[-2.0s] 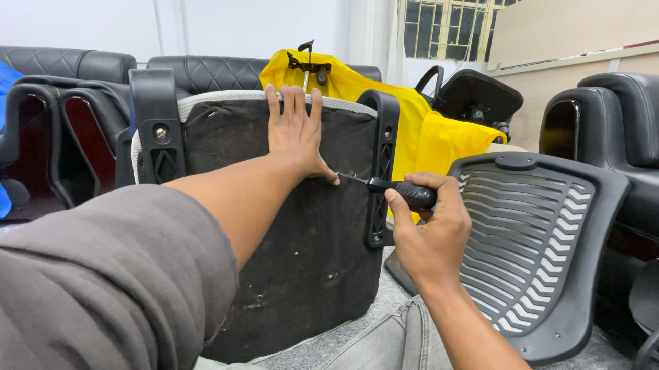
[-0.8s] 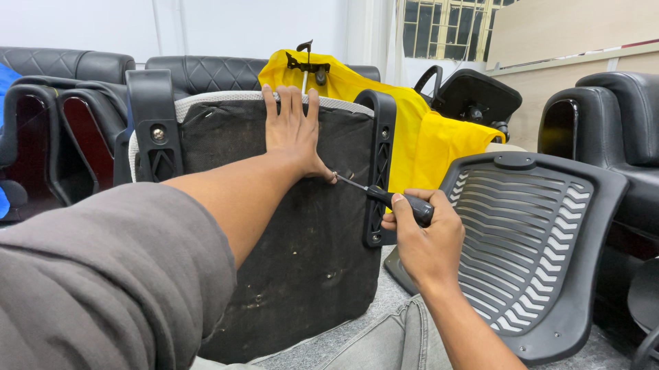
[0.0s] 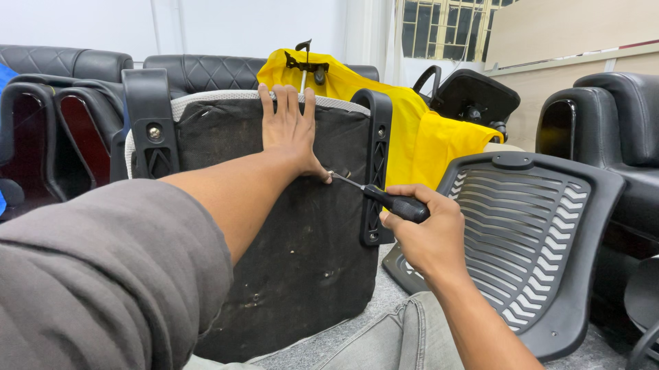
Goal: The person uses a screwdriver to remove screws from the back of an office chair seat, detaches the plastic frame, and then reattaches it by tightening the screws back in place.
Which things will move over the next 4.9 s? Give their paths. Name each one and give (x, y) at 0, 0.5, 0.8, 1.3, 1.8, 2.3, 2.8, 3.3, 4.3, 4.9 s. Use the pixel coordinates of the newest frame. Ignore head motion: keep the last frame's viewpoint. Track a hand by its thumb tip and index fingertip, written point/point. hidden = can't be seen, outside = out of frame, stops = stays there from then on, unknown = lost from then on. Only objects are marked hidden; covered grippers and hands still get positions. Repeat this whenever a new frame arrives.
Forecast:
black-handled screwdriver: (379, 195) (376, 195) (375, 195) (369, 210) (390, 188) (385, 187) (383, 188) (381, 191) (377, 196) (375, 195)
right hand: (385, 216)/(392, 193) (387, 213)/(386, 189) (387, 215)/(393, 196) (371, 217)/(378, 197) (400, 185)/(425, 179) (395, 183)/(423, 182) (391, 185)/(421, 182) (389, 189)/(397, 193) (387, 211)/(396, 188) (386, 210)/(393, 194)

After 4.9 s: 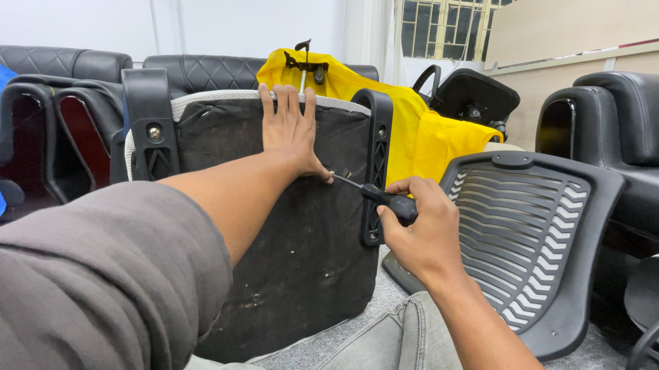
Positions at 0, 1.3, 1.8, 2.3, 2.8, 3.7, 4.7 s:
right hand: (387, 209)/(394, 193) (397, 203)/(404, 183) (389, 199)/(393, 186) (392, 204)/(398, 186) (388, 206)/(391, 191) (390, 203)/(394, 188) (389, 215)/(385, 202)

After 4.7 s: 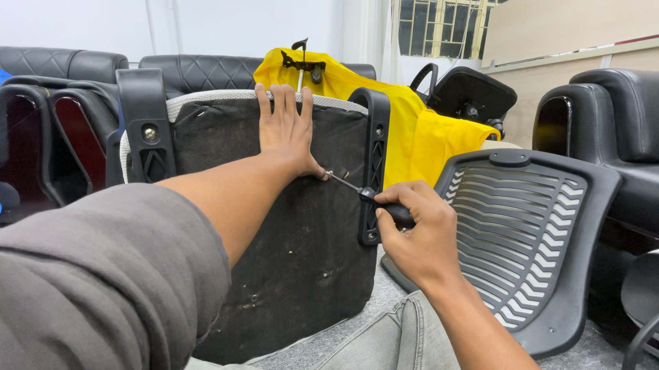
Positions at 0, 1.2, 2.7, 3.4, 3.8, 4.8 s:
black-handled screwdriver: (371, 196) (389, 251) (358, 230) (407, 260) (475, 300) outside
office chair seat with black underside and armrests: (265, 220) (265, 219) (272, 218) (262, 215) (256, 213) (264, 205)
small metal screw: (328, 173) (335, 176) (339, 178) (376, 206) hidden hidden
right hand: (385, 212)/(381, 200) (371, 199)/(377, 197) (342, 178)/(347, 183) (383, 206)/(385, 210) (434, 248)/(434, 249) (529, 363)/outside

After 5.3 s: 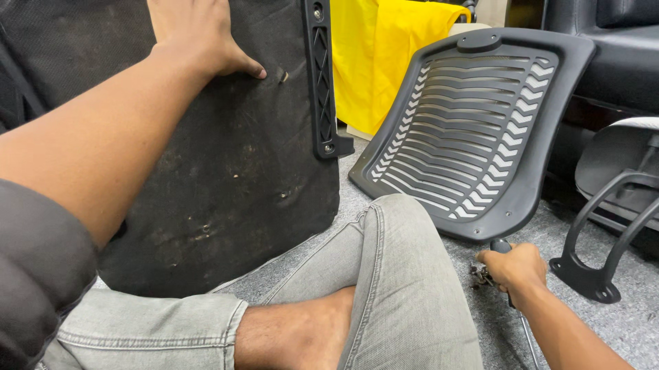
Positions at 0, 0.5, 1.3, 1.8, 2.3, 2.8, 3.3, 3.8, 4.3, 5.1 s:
black-handled screwdriver: (516, 303) (472, 238) (350, 131) (321, 88) (294, 30) (294, 35) (300, 162) (259, 186) (241, 196) (228, 201)
office chair seat with black underside and armrests: (191, 123) (176, 134) (185, 129) (188, 133) (201, 137) (197, 138) (190, 137) (178, 148) (169, 162) (183, 160)
left hand: (260, 76)/(214, 3) (263, 61)/outside (272, 60)/outside (263, 52)/outside (124, 147)/outside (111, 189)/(76, 154) (107, 185)/(69, 147) (102, 167)/(53, 161) (88, 175)/(46, 195) (103, 162)/(68, 180)
right hand: (478, 256)/(492, 264) (438, 187)/(442, 195) (299, 79)/(311, 47) (257, 27)/outside (268, 36)/outside (270, 40)/outside (257, 117)/(274, 93) (243, 122)/(266, 127) (242, 146)/(265, 156) (229, 157)/(251, 162)

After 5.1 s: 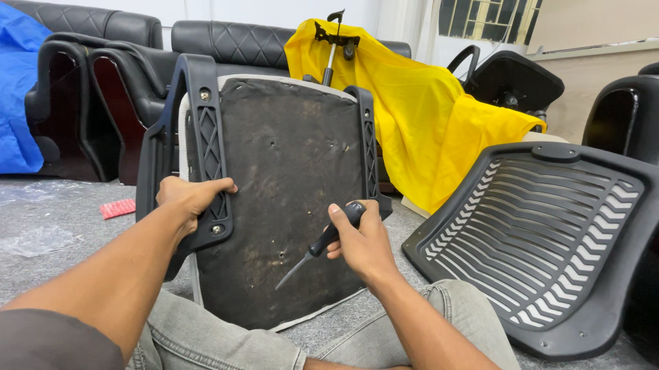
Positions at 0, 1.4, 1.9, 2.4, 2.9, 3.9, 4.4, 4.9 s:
black-handled screwdriver: (323, 242) (390, 245) (392, 235) (374, 242) (327, 220) (241, 216) (230, 209) (216, 212)
office chair seat with black underside and armrests: (283, 197) (266, 200) (278, 196) (282, 204) (283, 203) (289, 203) stops
left hand: (229, 189)/(199, 197) (212, 207)/(183, 217) (219, 207)/(207, 212) (227, 203)/(216, 213) (223, 222)/(182, 197) (224, 232)/(217, 223) stops
right hand: (335, 206)/(347, 212) (398, 248)/(389, 250) (396, 248)/(393, 241) (381, 250)/(377, 244) (335, 222)/(343, 218) (244, 217)/(256, 199) (220, 220)/(230, 193) (210, 223)/(214, 200)

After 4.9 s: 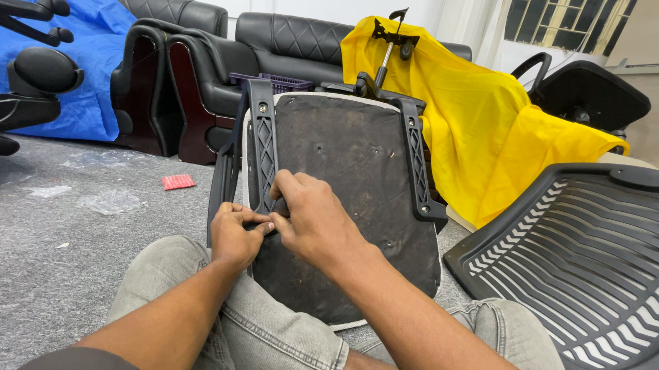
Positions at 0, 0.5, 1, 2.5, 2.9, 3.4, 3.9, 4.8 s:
black-handled screwdriver: (280, 207) (278, 199) (280, 196) (269, 215) (273, 208) (276, 206) (277, 220) (282, 214)
office chair seat with black underside and armrests: (338, 205) (336, 206) (339, 206) (350, 198) (349, 200) (348, 198) (350, 194) (349, 193)
right hand: (274, 217)/(280, 195) (274, 213)/(276, 192) (269, 207)/(277, 185) (265, 228)/(271, 202) (271, 226)/(275, 198) (279, 222)/(279, 198) (272, 229)/(277, 214) (271, 227)/(272, 198)

